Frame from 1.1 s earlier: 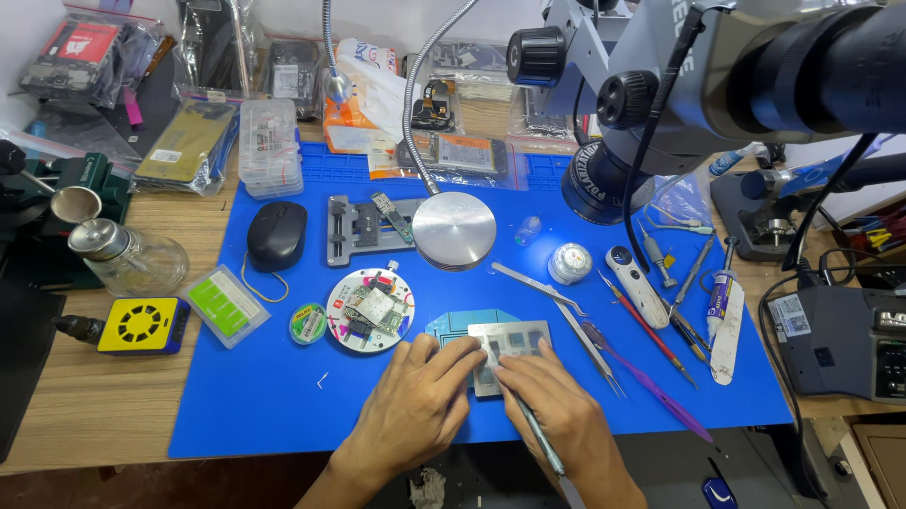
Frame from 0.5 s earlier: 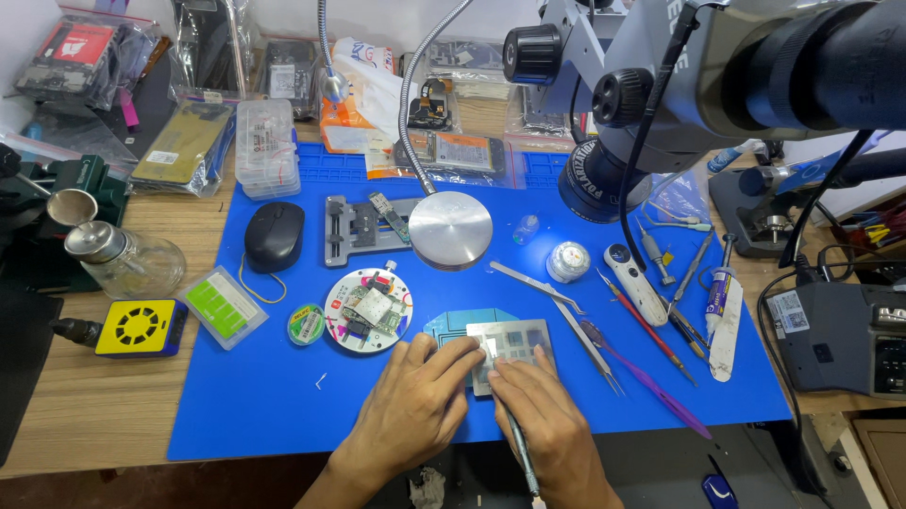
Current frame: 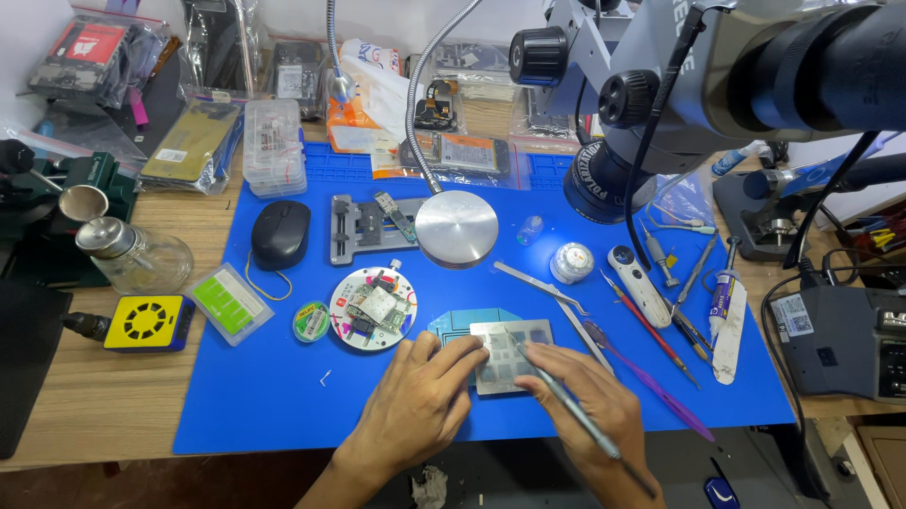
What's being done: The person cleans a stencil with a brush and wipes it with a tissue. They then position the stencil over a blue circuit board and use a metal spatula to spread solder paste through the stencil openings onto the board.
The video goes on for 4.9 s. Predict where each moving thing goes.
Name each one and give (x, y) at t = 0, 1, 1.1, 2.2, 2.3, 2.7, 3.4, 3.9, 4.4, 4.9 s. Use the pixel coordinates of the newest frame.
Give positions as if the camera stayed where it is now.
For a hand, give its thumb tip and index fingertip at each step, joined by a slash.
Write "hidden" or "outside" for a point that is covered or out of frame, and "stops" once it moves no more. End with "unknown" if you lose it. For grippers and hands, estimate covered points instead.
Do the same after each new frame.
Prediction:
metal spatula with silver-blue handle: (583, 420) (571, 352) (569, 347) (585, 379) (582, 387) (587, 388) (585, 382) (576, 396) (604, 358) (565, 416)
right hand: (518, 391)/(527, 356) (522, 349)/(518, 345) (522, 346)/(520, 342) (533, 363)/(528, 346) (529, 367)/(528, 352) (533, 369)/(530, 355) (530, 364)/(528, 354) (526, 372)/(524, 361) (558, 344)/(548, 342) (522, 383)/(522, 371)

